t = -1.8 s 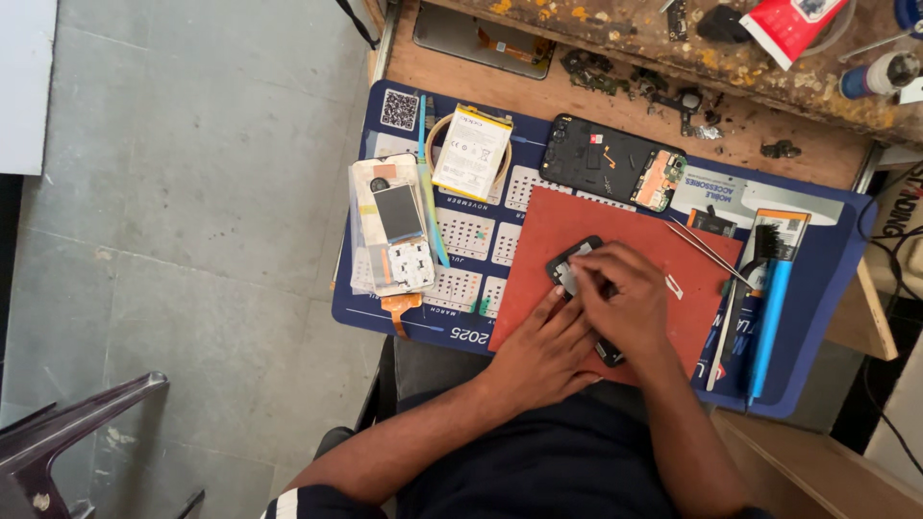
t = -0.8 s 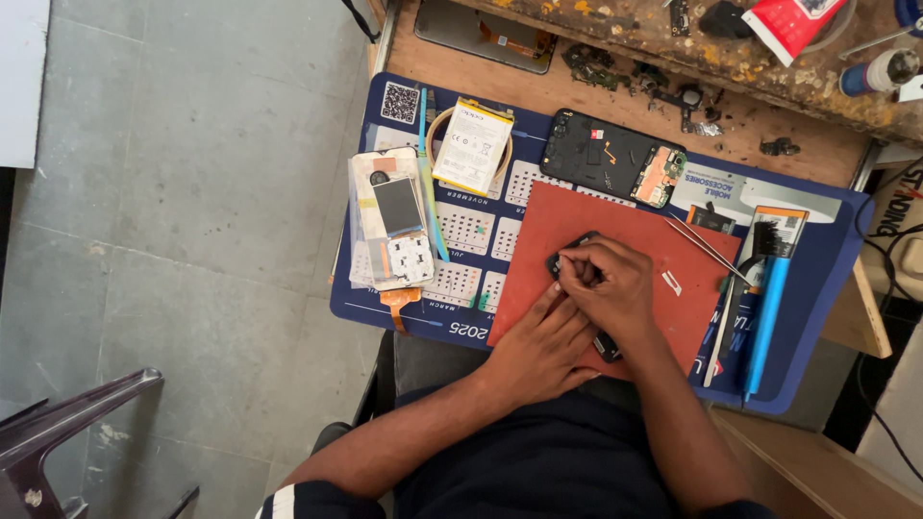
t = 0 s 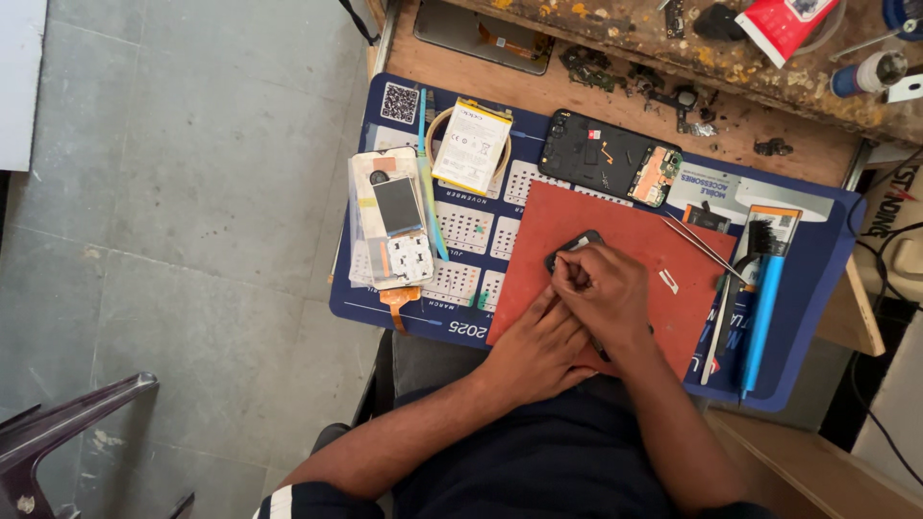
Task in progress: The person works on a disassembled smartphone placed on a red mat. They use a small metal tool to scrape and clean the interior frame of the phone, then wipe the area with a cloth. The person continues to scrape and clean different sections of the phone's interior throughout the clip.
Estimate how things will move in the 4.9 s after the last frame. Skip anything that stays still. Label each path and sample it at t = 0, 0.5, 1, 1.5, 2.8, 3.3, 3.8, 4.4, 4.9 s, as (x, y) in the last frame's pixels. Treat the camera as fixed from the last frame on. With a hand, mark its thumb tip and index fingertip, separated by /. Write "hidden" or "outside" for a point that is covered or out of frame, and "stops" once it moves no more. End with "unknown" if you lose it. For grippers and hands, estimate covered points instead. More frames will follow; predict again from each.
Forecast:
black cleaning brush: (738, 287) (738, 287) (738, 287) (738, 287) (759, 245) (686, 227) (683, 225) (642, 258) (676, 232)
small metal scraper blade: (562, 263) (566, 262) hidden hidden (652, 251) stops
left hand: (596, 375)/(589, 311) (595, 375)/(592, 312) (595, 376)/(592, 312) (591, 374)/(589, 311) (591, 367)/(605, 292) (592, 367)/(604, 293) (593, 369)/(604, 299) (590, 364)/(627, 320) (592, 367)/(628, 319)
right hand: (561, 262)/(568, 258) (565, 258)/(570, 252) (564, 257)/(567, 249) (572, 250)/(579, 245) (742, 221)/(759, 204) (601, 233)/(602, 230) (612, 248)/(594, 229) (583, 264)/(583, 252) (604, 245)/(600, 235)

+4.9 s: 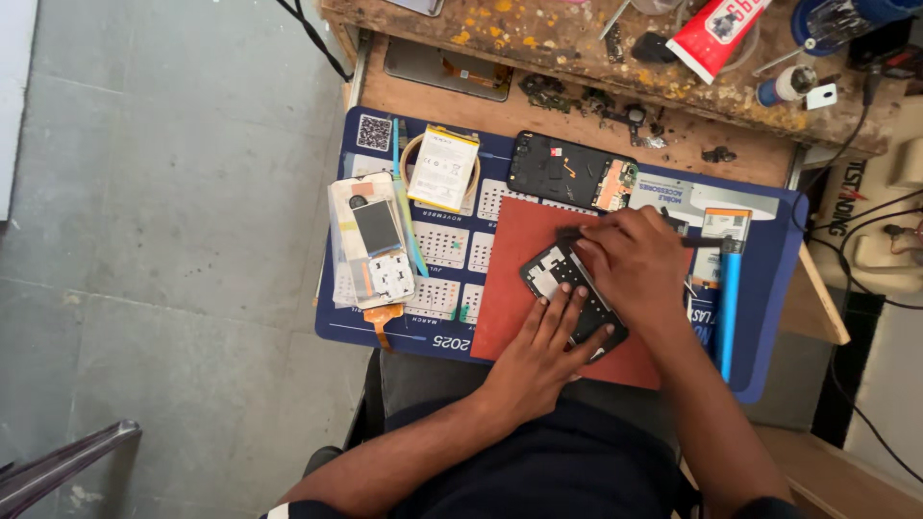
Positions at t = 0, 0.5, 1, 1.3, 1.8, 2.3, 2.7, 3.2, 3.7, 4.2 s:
black phone frame with silver plates: (573, 301) (573, 301) (573, 301) (573, 301) (573, 301) (573, 301) (567, 310) (484, 277) (581, 274) (567, 280)
black cleaning brush: (640, 239) (622, 241) (605, 265) (618, 256) (592, 268) (705, 267) (690, 276) (698, 276) stops
left hand: (576, 376)/(606, 326) (576, 378)/(608, 327) (575, 378)/(604, 328) (574, 376)/(603, 327) (573, 377)/(598, 327) (566, 368)/(589, 314) (561, 368)/(605, 308) (507, 341)/(435, 209) (592, 311)/(555, 218) (552, 317)/(525, 231)
right hand: (576, 257)/(572, 247) (570, 258)/(569, 253) (563, 272)/(562, 265) (570, 259)/(563, 256) (552, 273)/(549, 265) (686, 239)/(705, 223) (671, 249)/(691, 232) (612, 264)/(616, 257) (612, 270)/(611, 254) (642, 274)/(639, 260)

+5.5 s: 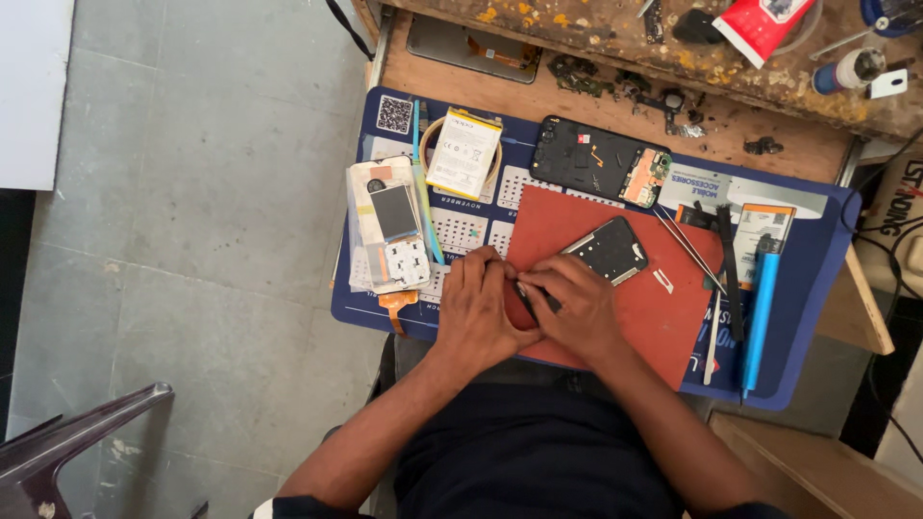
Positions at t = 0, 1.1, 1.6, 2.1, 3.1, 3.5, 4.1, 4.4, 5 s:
small metal scraper blade: (518, 284) (521, 285) (521, 286) (527, 285) (539, 282) (532, 286) hidden hidden hidden
left hand: (536, 319)/(511, 273) (539, 322)/(510, 262) (539, 323)/(511, 262) (541, 326)/(513, 261) (523, 317)/(492, 275) (553, 336)/(519, 268) (551, 328)/(518, 273) stops
right hand: (524, 283)/(527, 275) (525, 281)/(530, 276) (525, 283)/(530, 279) (521, 288)/(526, 283) (548, 279)/(548, 267) (536, 279)/(538, 268) (534, 279)/(539, 273) (541, 276)/(548, 271) (537, 284)/(543, 281)

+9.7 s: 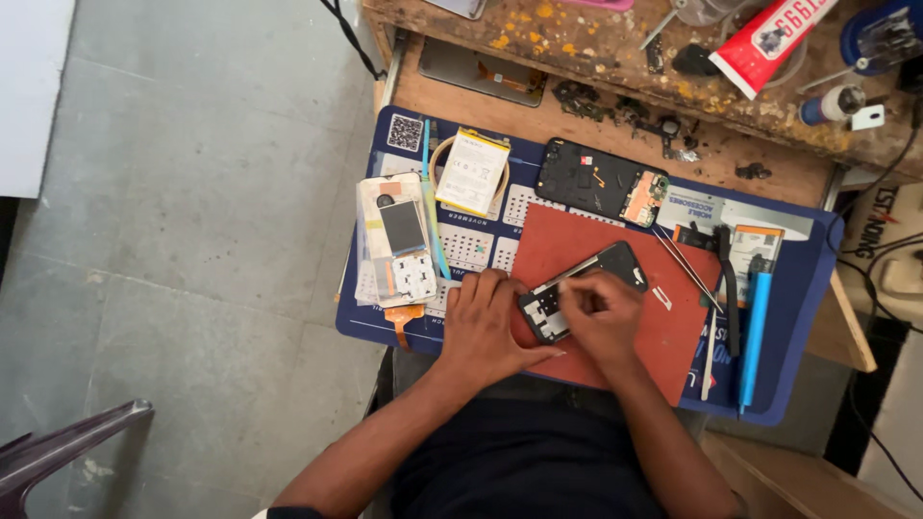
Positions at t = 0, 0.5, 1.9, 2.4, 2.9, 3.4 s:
left hand: (555, 355)/(522, 293) (515, 308)/(515, 300) (517, 305)/(517, 295) (535, 298)/(533, 282) (530, 299)/(530, 292) (526, 267)/(513, 268)

